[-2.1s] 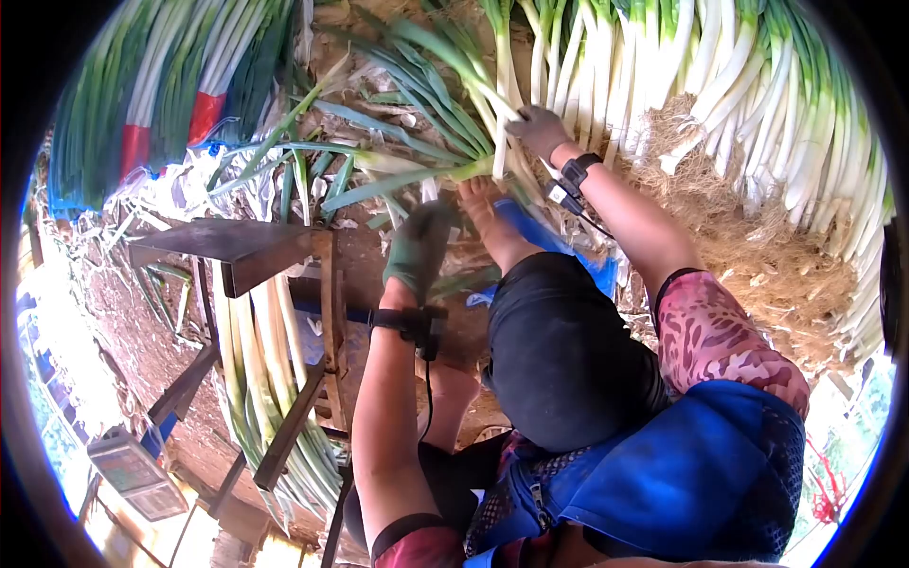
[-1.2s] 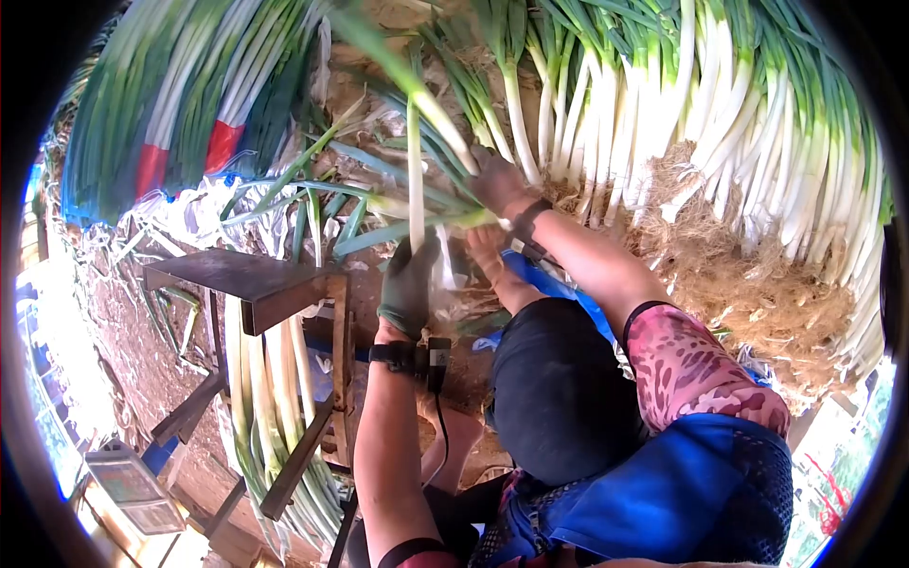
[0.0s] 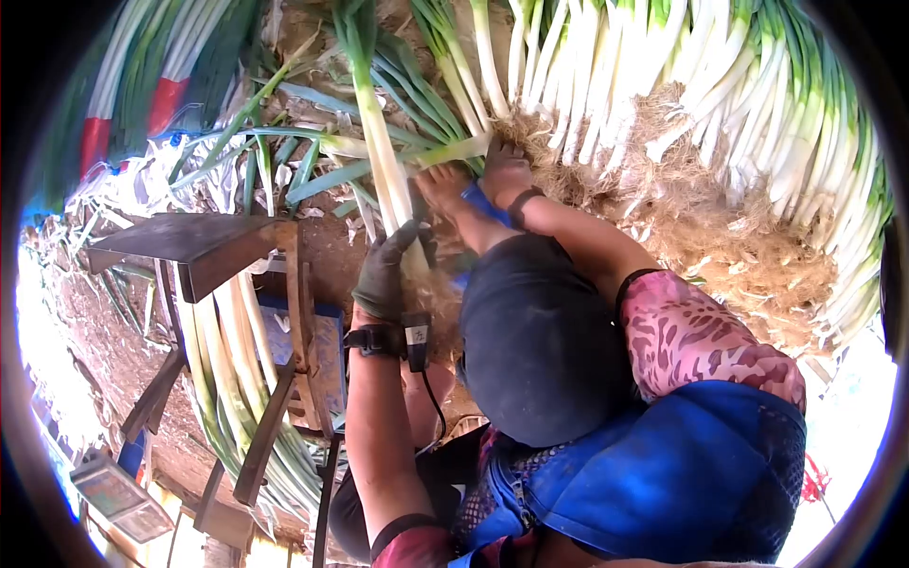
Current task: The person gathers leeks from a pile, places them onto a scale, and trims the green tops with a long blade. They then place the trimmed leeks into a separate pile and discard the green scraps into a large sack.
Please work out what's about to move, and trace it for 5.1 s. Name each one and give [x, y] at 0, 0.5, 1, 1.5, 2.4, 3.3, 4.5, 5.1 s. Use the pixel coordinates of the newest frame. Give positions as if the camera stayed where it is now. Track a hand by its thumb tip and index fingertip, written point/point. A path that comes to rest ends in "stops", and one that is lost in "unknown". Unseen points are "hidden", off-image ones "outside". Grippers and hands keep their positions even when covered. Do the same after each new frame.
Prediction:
small bunch of leeks: [372, 121] [341, 127] [350, 121] [358, 115] [389, 133] [383, 112] hidden [237, 437]
left hand: [410, 224]/[423, 219] [375, 214]/[391, 207] [402, 215]/[415, 207] [390, 187]/[410, 176] [427, 211]/[449, 201] [442, 237]/[441, 225] [361, 561]/[288, 529] [277, 466]/[259, 468]
right hand: [486, 171]/[502, 134] [443, 106]/[472, 84] [466, 142]/[482, 122] [387, 155]/[390, 131] [522, 144]/[477, 121] [475, 177]/[480, 174] unknown

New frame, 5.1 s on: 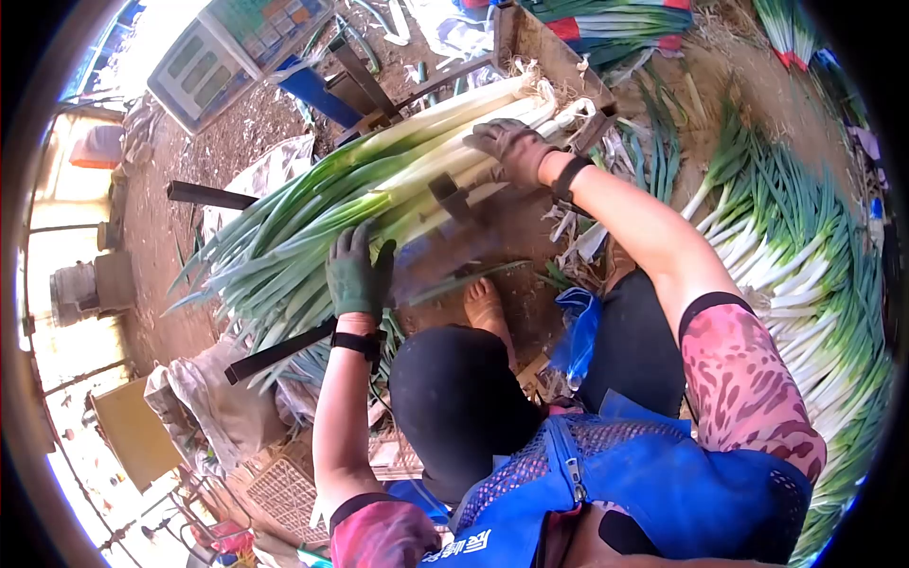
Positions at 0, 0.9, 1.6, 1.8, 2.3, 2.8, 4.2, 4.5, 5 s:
small bunch of leeks: [405, 185] [411, 187] [389, 308] [389, 308] hidden hidden hidden hidden hidden
single long leek: hidden [417, 176] [315, 223] [296, 343] [463, 543] [426, 476] [435, 307] [352, 254] [408, 156]
left hand: [387, 243]/[374, 223] [396, 203]/[385, 181] [298, 244]/[281, 181] [221, 413]/[263, 314] outside/[490, 493] [333, 509]/[368, 465] [300, 377]/[334, 324] [254, 339]/[284, 306] [337, 195]/[354, 187]
right hand: [481, 173]/[468, 134] [481, 148]/[475, 132] [519, 155]/[518, 125] [637, 120]/[680, 25] [547, 528]/[539, 540] unknown

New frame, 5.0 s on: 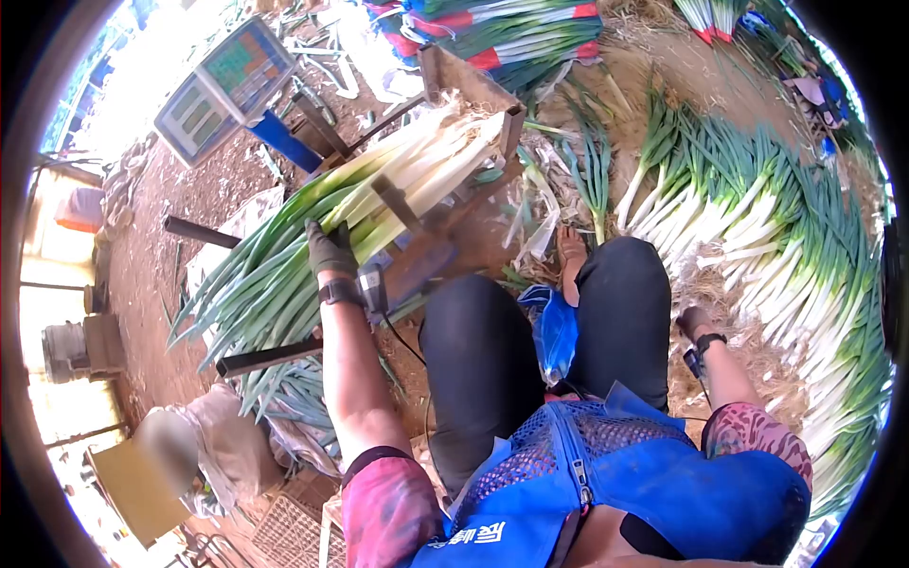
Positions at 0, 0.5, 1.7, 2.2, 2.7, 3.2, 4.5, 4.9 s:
left hand: [307, 219]/[320, 213] [334, 171]/[343, 180] [383, 181]/[374, 169] [275, 184]/[280, 178] [598, 77]/[620, 56] [764, 252]/[760, 251] [741, 325]/[747, 323] [751, 301]/[740, 307]
right hand: [679, 320]/[687, 322] [658, 340]/[659, 340] [648, 350]/[648, 350] [658, 434]/[667, 425] [791, 311]/[784, 317] [783, 301]/[783, 298] [798, 296]/[809, 310] [789, 286]/[790, 291]

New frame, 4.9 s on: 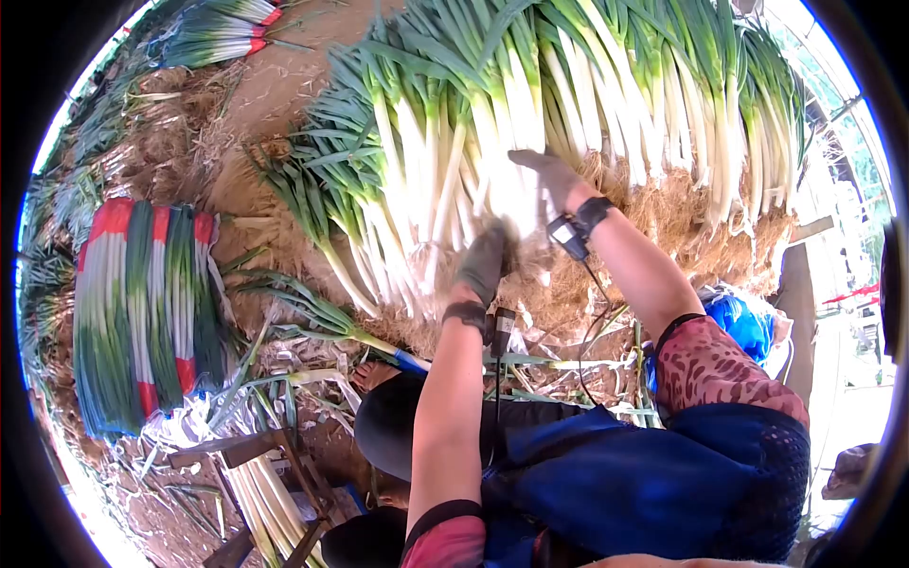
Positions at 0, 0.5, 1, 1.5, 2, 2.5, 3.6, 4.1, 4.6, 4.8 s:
large bunch of thick leeks: [507, 125] [492, 163] [469, 238] outside outside [288, 555] [293, 538] [302, 548] [306, 535] [306, 535]
left hand: [502, 231]/[507, 237] [499, 267]/[514, 262] [506, 366]/[492, 331] outside outside outside [271, 557]/[268, 554] outside outside outside
right hand: [509, 165]/[522, 147] [511, 246]/[495, 232] [478, 258]/[444, 268] outside outside [283, 528]/[250, 534] [242, 491]/[241, 486] [251, 525]/[242, 512] [238, 500]/[226, 487] [237, 503]/[226, 490]

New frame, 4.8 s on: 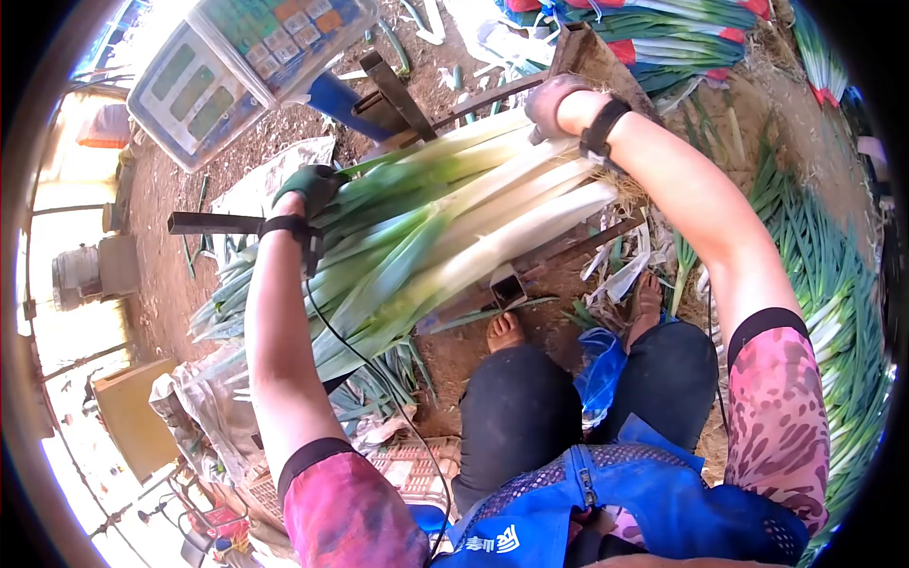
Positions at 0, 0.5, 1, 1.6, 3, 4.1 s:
left hand: [340, 180]/[338, 185] [338, 194]/[343, 191] [283, 209]/[281, 204] [216, 186]/[219, 191] [342, 183]/[339, 195] [266, 238]/[250, 235]
right hand: [536, 141]/[543, 119] [463, 127]/[468, 109] [501, 137]/[503, 129] [503, 132]/[504, 127] [481, 154]/[490, 128] [505, 144]/[508, 118]

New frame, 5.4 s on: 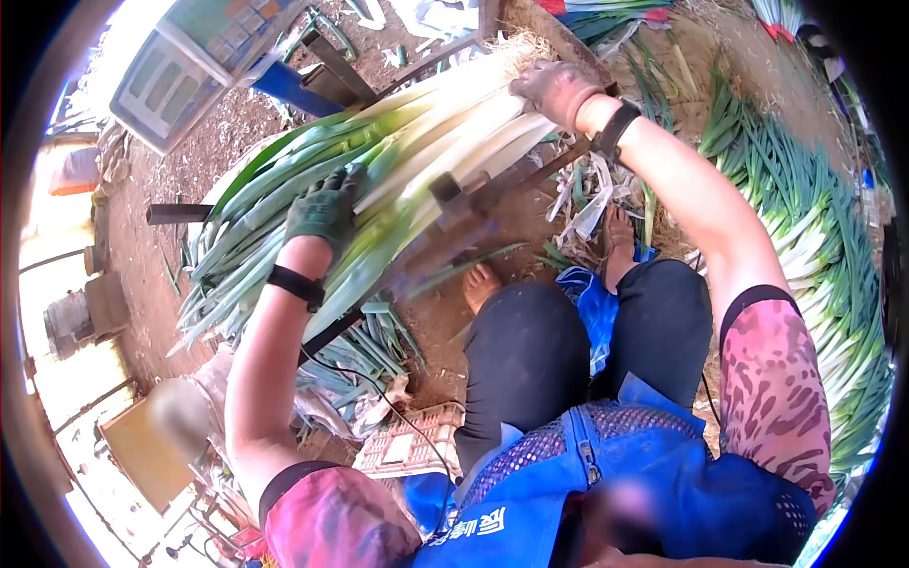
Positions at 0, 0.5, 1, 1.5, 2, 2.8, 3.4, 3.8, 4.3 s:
large bunch of thick leeks: [391, 177] [392, 158] [392, 158] [392, 158] [375, 160] [385, 158] [378, 153] stops
left hand: [346, 209]/[359, 168] [361, 217]/[358, 169] [357, 205]/[348, 187] [355, 187]/[350, 156] [348, 167]/[347, 144] [362, 213]/[353, 168] [357, 212]/[339, 167] [340, 259]/[318, 203] [682, 399]/[703, 377]
right hand: [529, 97]/[519, 90] [568, 135]/[558, 116] [689, 398]/[693, 388] [633, 138]/[611, 115] [462, 129]/[449, 108] [513, 52]/[521, 49] [551, 90]/[545, 69] [712, 307]/[720, 298] [706, 371]/[710, 367]

